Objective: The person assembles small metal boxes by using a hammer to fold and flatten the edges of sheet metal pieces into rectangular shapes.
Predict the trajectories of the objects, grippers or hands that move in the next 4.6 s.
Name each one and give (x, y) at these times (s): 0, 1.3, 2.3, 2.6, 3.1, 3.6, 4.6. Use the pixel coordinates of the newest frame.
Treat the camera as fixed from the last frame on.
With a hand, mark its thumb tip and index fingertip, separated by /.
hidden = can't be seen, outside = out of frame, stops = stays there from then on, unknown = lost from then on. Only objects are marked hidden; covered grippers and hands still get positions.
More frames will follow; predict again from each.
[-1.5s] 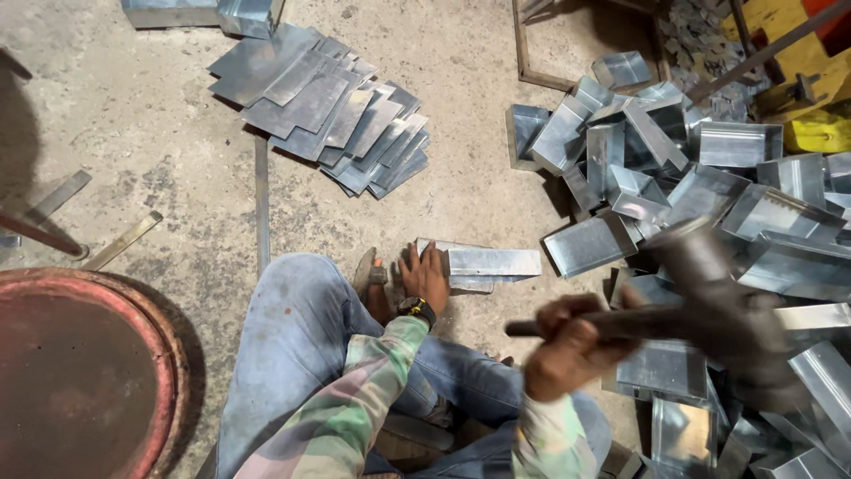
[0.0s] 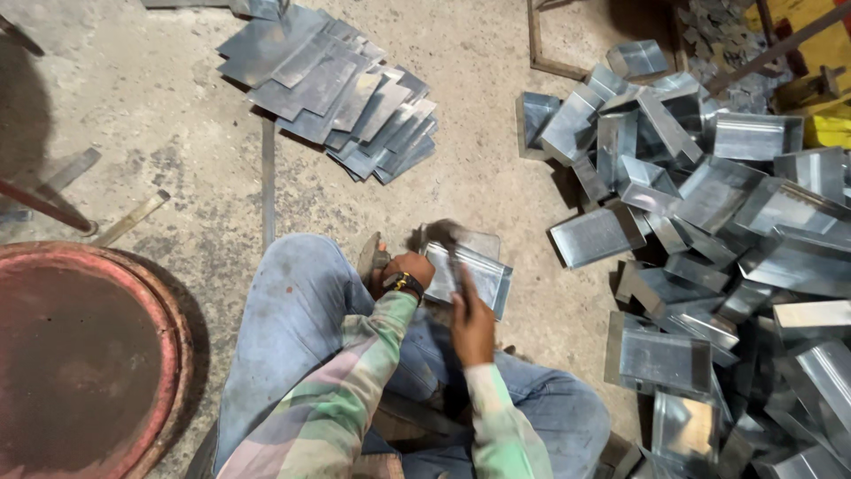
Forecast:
ball-peen hammer: (455, 266) (513, 275) (572, 308) (540, 307) (505, 318) (497, 318) (482, 317)
folded sheet metal box: (468, 278) (487, 244) outside hidden hidden hidden hidden
shallow sheet metal tray: (596, 234) (596, 234) (596, 234) (596, 234) (596, 234) (596, 234) (525, 275)
left hand: (423, 263)/(417, 270) (441, 252)/(433, 234) (355, 40)/(358, 51) (357, 93)/(352, 108) (445, 268)/(436, 256) (572, 297)/(570, 282) (498, 298)/(497, 292)
right hand: (457, 293)/(467, 264) (497, 310)/(516, 286) (549, 326)/(568, 321) (526, 321)/(544, 313) (497, 336)/(505, 330) (479, 335)/(486, 324) (480, 328)/(487, 317)

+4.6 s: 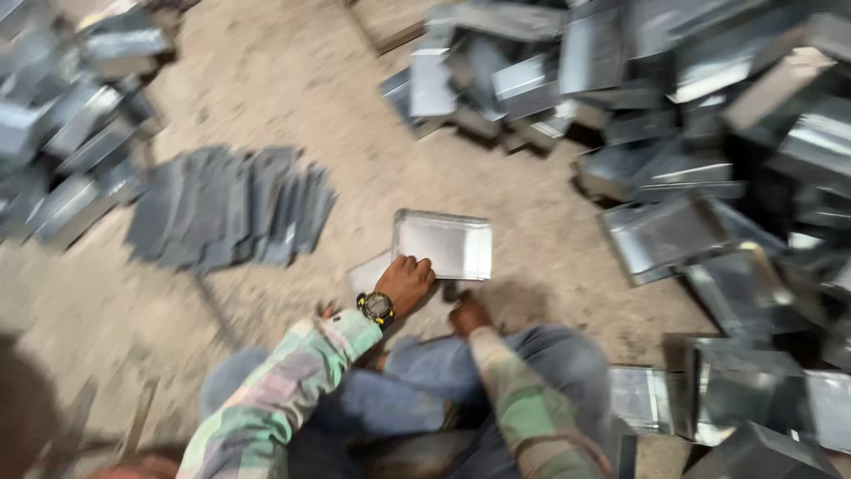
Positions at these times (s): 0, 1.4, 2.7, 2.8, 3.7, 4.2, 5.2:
ball-peen hammer: (453, 295) (472, 264) (460, 243) (435, 247) (461, 251) (441, 257) (441, 247)
shallow sheet metal tray: (443, 245) (395, 244) (399, 267) (398, 268) (386, 246) (386, 239) (398, 268)
left hand: (422, 284)/(420, 278) (401, 242)/(371, 218) (406, 284)/(377, 239) (407, 283)/(378, 239) (406, 252)/(371, 215) (403, 247)/(368, 211) (418, 283)/(384, 238)
right hand: (455, 307)/(460, 292) (474, 282)/(480, 270) (458, 277)/(470, 246) (441, 272)/(446, 241) (462, 278)/(471, 249) (446, 284)/(451, 249) (444, 275)/(450, 246)

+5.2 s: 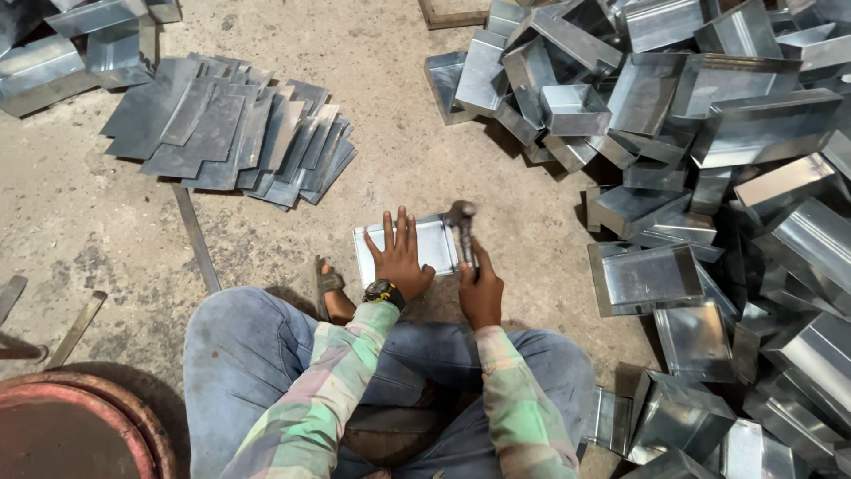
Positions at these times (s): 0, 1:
ball-peen hammer: (465, 237) (544, 266)
left hand: (428, 267)/(407, 216) (422, 245)/(411, 219)
right hand: (463, 264)/(474, 238) (527, 304)/(558, 270)

